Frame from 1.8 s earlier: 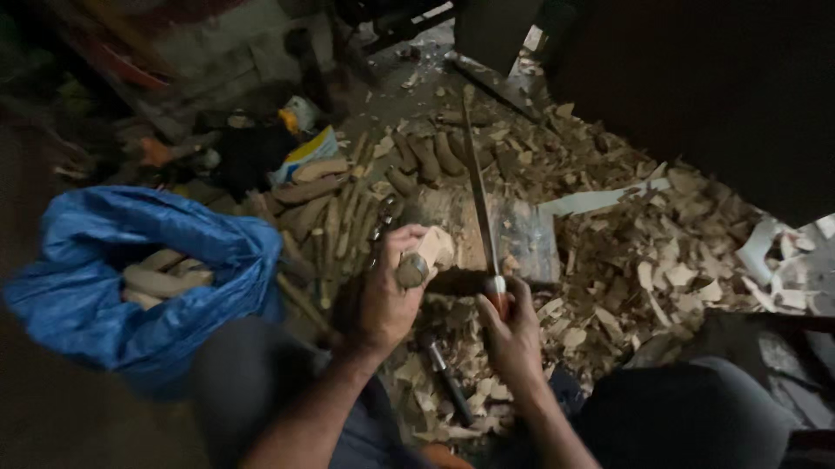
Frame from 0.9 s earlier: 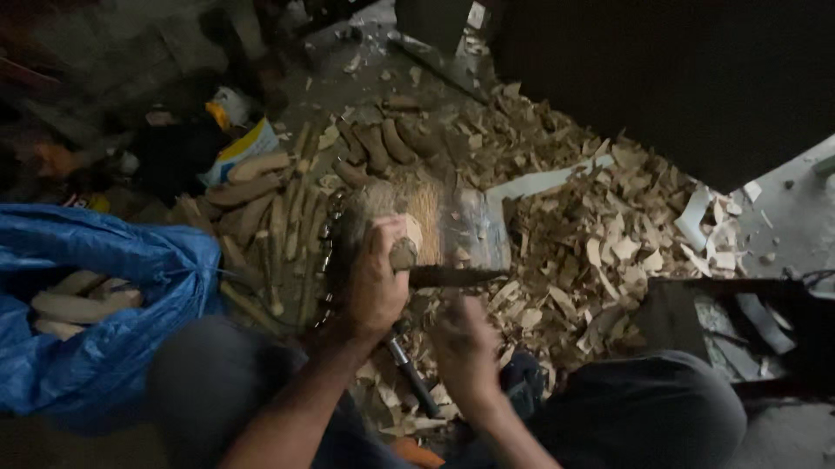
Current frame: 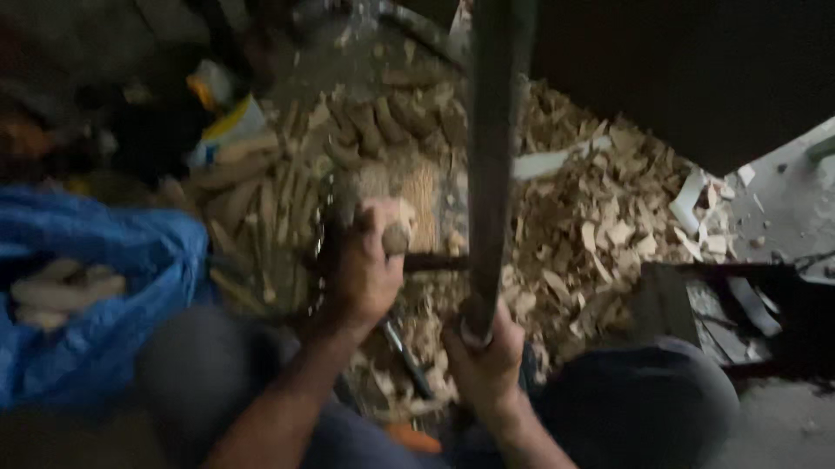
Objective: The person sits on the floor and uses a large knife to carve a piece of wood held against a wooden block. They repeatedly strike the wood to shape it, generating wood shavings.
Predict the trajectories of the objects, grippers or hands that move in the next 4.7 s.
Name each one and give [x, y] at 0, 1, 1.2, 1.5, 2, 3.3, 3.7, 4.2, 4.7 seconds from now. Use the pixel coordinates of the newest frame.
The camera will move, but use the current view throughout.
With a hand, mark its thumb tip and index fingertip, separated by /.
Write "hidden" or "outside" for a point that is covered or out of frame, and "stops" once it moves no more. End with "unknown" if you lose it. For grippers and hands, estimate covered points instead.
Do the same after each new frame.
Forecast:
large knife with orange-brown handle: [491, 169] [422, 173] [423, 179] [425, 189] [430, 190] [500, 185] [433, 204] [433, 192] [430, 215]
curved wooden handle with metal ferrule: [395, 229] [399, 229] [405, 240] [399, 254] [393, 231] [407, 238] [409, 238] [405, 229] [409, 238]
left hand: [400, 239]/[392, 205] [412, 234]/[402, 204] [415, 249]/[404, 219] [405, 248]/[397, 209] [404, 252]/[405, 216] [419, 245]/[411, 214] [415, 254]/[408, 218] [422, 233]/[412, 204] [421, 241]/[413, 214]
right hand: [450, 329]/[459, 314] [443, 309]/[437, 292] [434, 316]/[441, 287] [441, 330]/[443, 297] [435, 306]/[444, 285] [472, 310]/[489, 302] [430, 328]/[435, 322] [432, 300]/[439, 266] [440, 309]/[445, 293]

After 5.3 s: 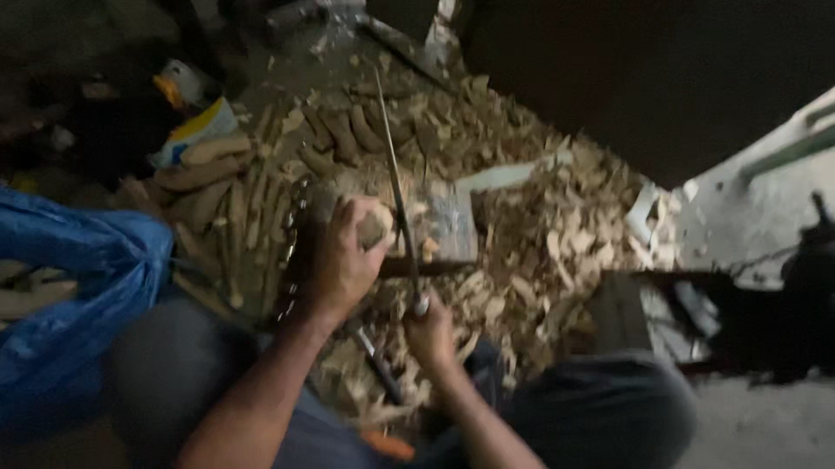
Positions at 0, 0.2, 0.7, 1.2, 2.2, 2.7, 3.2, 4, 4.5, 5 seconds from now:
large knife with orange-brown handle: [402, 215] [404, 218] [406, 215] [402, 199] [574, 182] [447, 167] [459, 152] [407, 218] [407, 217] [419, 215]
curved wooden handle with metal ferrule: [373, 225] [362, 216] [361, 221] [375, 218] [374, 205] [365, 206] [373, 208] [376, 211] [370, 201] [379, 205]
left hand: [392, 239]/[375, 205] [381, 236]/[366, 211] [381, 240]/[367, 204] [384, 235]/[378, 197] [387, 220]/[377, 188] [380, 220]/[369, 180] [384, 224]/[360, 160] [389, 223]/[381, 188] [383, 218]/[374, 178] [354, 187]/[348, 165]
right hand: [411, 309]/[414, 302] [413, 320]/[418, 319] [404, 311]/[411, 304] [409, 292]/[406, 275] [453, 275]/[463, 284] [423, 296]/[427, 276] [440, 289]/[442, 295] [412, 298]/[418, 300] [411, 290]/[412, 291] [401, 311]/[408, 311]

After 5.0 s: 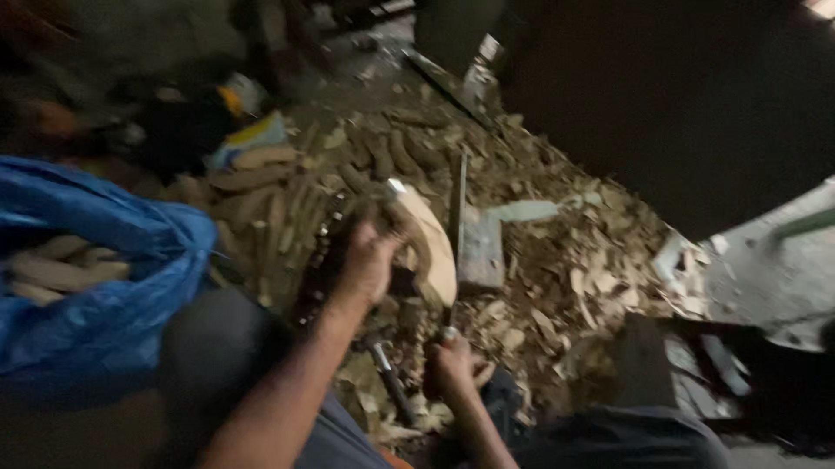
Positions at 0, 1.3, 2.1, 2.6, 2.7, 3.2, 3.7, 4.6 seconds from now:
large knife with orange-brown handle: [457, 254] [455, 245] [460, 254] [440, 239] [444, 228] [441, 243] [431, 226] [500, 205]
curved wooden handle with metal ferrule: [428, 241] [425, 278] [426, 249] [423, 251] [426, 248] [419, 262] [420, 261] [411, 248]
left hand: [408, 222]/[403, 202] [410, 254]/[448, 244] [442, 264]/[437, 223] [437, 262]/[431, 237] [434, 259]/[427, 237] [426, 264]/[418, 235] [419, 270]/[421, 239] [417, 266]/[410, 249]
right hand: [429, 346]/[436, 347] [427, 339]/[432, 334] [441, 342]/[449, 332] [440, 349]/[445, 343] [438, 355]/[444, 342] [442, 350]/[448, 337] [435, 349]/[442, 339] [462, 349]/[474, 336]

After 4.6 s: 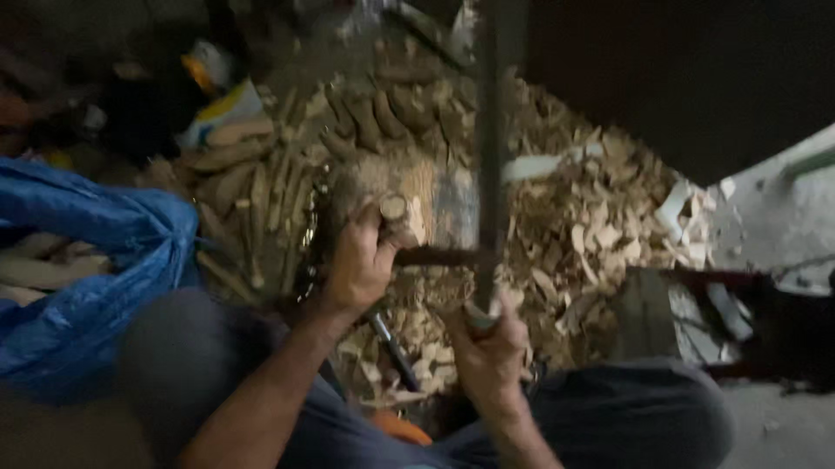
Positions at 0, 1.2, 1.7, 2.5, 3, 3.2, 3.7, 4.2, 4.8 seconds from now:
large knife with orange-brown handle: [492, 169] [429, 200] [434, 197] [514, 222] [531, 189] [421, 218] [511, 223] [560, 190] [571, 192]
curved wooden handle with metal ferrule: [398, 220] [405, 221] [396, 195] [393, 226] [398, 208] [393, 212] [394, 209] [396, 200] [399, 208]
left hand: [404, 239]/[397, 222] [417, 231]/[401, 193] [398, 233]/[379, 217] [400, 231]/[382, 199] [402, 229]/[378, 222] [397, 214]/[387, 184] [400, 210]/[387, 177] [397, 223]/[384, 211] [404, 214]/[393, 189]
right hand: [455, 324]/[467, 310] [435, 334]/[439, 313] [425, 333]/[433, 326] [446, 319]/[453, 328] [453, 319]/[464, 317] [423, 324]/[424, 304] [445, 299]/[454, 309] [471, 313]/[485, 303] [470, 312]/[480, 308]

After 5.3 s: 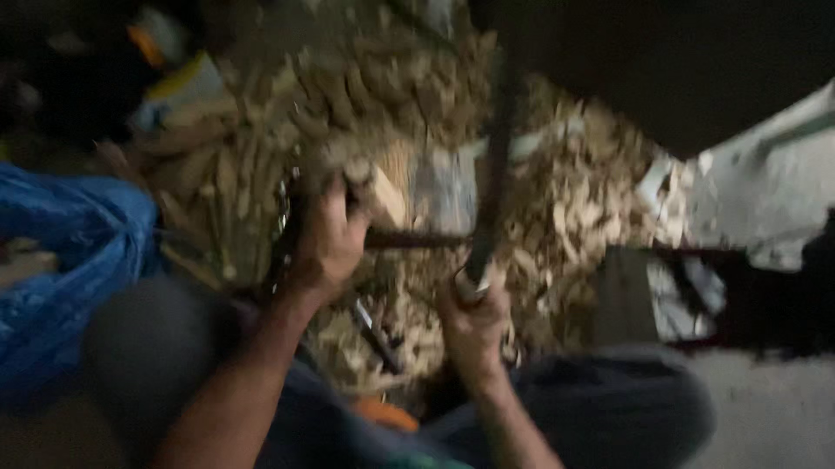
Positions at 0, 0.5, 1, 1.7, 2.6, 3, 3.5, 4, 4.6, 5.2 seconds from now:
large knife with orange-brown handle: [496, 163] [462, 204] [430, 192] hidden [417, 237] [440, 194] [425, 190] [427, 226] [283, 214] [283, 214]
curved wooden handle with metal ferrule: [376, 193] [375, 209] [369, 214] [367, 205] [364, 216] [314, 195] [326, 239] [341, 241] [373, 245] [383, 245]
left hand: [369, 212]/[351, 178] [370, 207]/[343, 161] [372, 205]/[349, 163] [371, 215]/[354, 183] [373, 219]/[347, 184] [320, 200]/[318, 208] [325, 206]/[327, 200] [317, 219]/[334, 210] [338, 235]/[366, 209] [344, 243]/[374, 215]
right hand: [446, 286]/[457, 296] [446, 299]/[452, 284] [429, 306]/[436, 306] [417, 302]/[423, 297] [409, 302]/[414, 294] [408, 269]/[421, 248] [393, 266]/[406, 244] [354, 307]/[374, 248] [380, 308]/[394, 254] [389, 295]/[402, 246]

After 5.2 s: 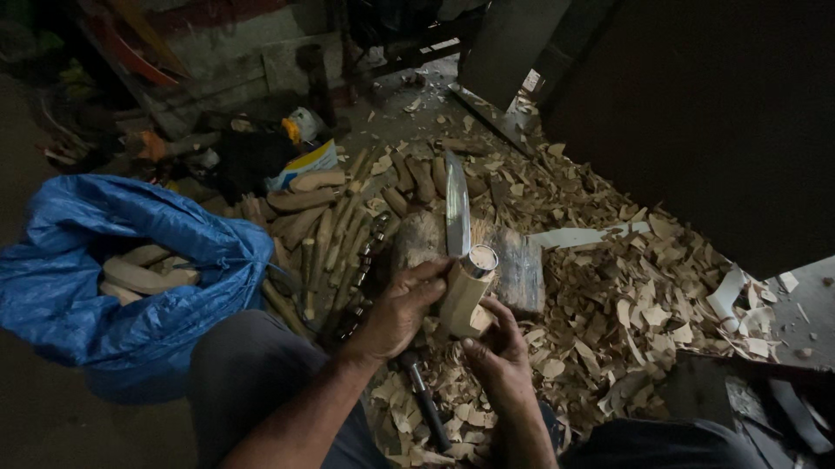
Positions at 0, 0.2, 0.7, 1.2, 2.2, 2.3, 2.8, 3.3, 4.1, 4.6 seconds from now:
curved wooden handle with metal ferrule: [468, 293] [468, 295] [464, 287] [470, 288] [451, 291] [451, 292] [458, 288] [458, 289] [474, 276] [463, 277]
left hand: [441, 283]/[466, 266] [440, 283]/[464, 263] [437, 276]/[459, 255] [439, 282]/[466, 270] [451, 289]/[457, 270] [449, 293]/[453, 269] [458, 293]/[460, 273] [445, 295]/[442, 278] [449, 285]/[451, 269] [441, 278]/[435, 244]
right hand: [466, 341]/[481, 300] [468, 343]/[485, 302] [466, 345]/[482, 304] [479, 349]/[465, 305] [448, 351]/[451, 311] [443, 354]/[447, 314] [461, 344]/[467, 313] [490, 335]/[490, 312] [521, 322]/[523, 298] [497, 327]/[507, 304]

